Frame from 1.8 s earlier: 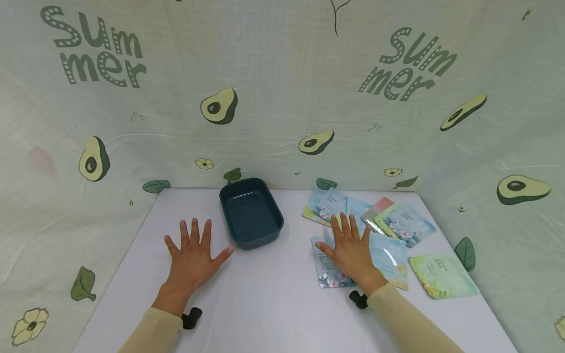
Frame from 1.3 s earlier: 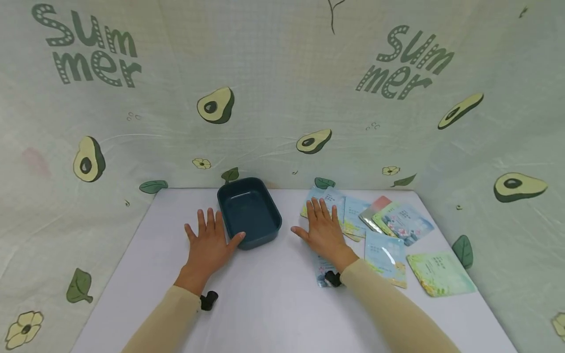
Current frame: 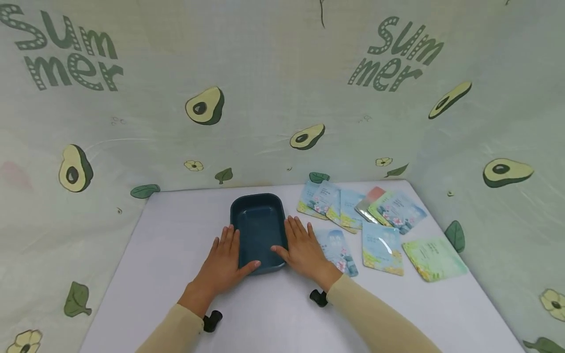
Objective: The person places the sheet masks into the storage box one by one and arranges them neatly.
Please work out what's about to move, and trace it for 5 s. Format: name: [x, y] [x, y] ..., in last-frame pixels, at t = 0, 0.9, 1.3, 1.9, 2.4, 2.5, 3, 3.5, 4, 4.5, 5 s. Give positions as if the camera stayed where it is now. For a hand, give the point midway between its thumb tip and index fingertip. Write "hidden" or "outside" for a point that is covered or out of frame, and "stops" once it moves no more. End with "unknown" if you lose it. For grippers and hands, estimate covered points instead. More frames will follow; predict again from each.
dark teal storage box: [260, 233] [259, 238] [259, 240] [261, 245] [261, 245] [261, 245] [261, 245] [261, 245] [261, 245] [264, 244] [265, 245]
blue sheet mask with pink flowers: [335, 253] [335, 253] [335, 253] [335, 253] [332, 258] [333, 258] [333, 257] [334, 257] [328, 260] [327, 217] [289, 211]

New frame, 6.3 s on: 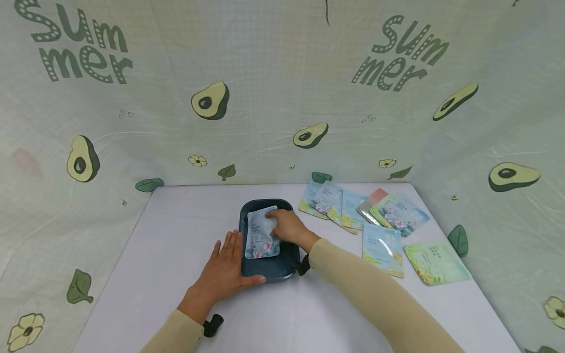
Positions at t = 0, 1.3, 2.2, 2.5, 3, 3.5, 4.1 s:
light blue and yellow sheet mask: [382, 250] [382, 250] [383, 247] [383, 248] [352, 237] [335, 237] [336, 237]
right hand: [269, 228] [280, 216] [377, 249] [391, 266] [352, 252] [337, 228] [340, 230]

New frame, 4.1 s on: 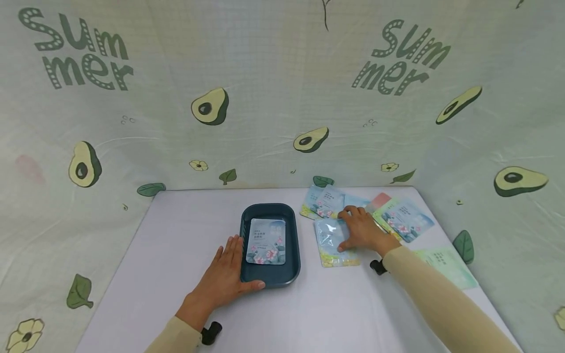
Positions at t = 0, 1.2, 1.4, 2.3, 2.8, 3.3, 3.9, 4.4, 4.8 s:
light blue and yellow sheet mask: [336, 242] [334, 240] [331, 240] [318, 215] [289, 215] [269, 228] [261, 237] stops
right hand: [341, 235] [339, 230] [338, 229] [327, 205] [298, 204] [273, 215] [268, 228] [270, 228] [273, 220]

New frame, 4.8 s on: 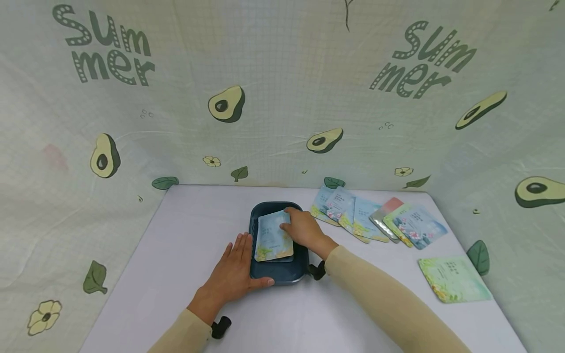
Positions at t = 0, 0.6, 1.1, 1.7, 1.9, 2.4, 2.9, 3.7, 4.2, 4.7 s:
light blue and yellow sheet mask: [369, 219] [369, 219] [370, 217] [355, 218] [351, 223] [346, 227] stops
right hand: [283, 219] [337, 219] [366, 235] [340, 243] [341, 252] [348, 222] [348, 224] [350, 226] [351, 216] [351, 218]

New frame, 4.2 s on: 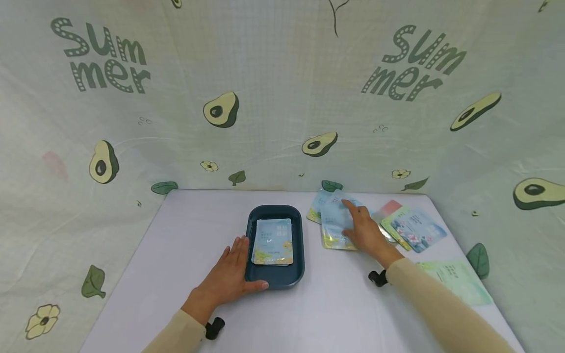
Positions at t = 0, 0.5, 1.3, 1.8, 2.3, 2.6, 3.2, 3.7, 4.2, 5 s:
light blue and yellow sheet mask: [339, 226] [339, 229] [327, 215] [298, 217] [272, 233] [270, 235] [271, 238] stops
light blue and yellow sheet mask: hidden hidden hidden [353, 221] [353, 221] [353, 221] [353, 221] [353, 221] [354, 220] [331, 237]
right hand: [347, 219] [348, 221] [338, 209] [307, 212] [280, 225] [276, 228] [278, 228] [323, 221] [343, 234] [337, 234]

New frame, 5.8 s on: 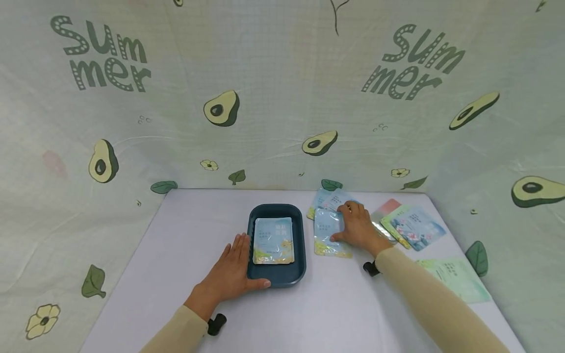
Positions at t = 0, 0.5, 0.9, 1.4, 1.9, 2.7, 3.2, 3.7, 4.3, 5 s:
light blue and yellow sheet mask: [332, 233] [333, 231] [333, 229] [334, 228] [330, 226] [324, 216] [295, 222] [272, 233] [272, 237] [273, 239]
right hand: [338, 226] [339, 225] [342, 223] [338, 219] [340, 217] [335, 205] [304, 211] [279, 221] [282, 220] [360, 221]

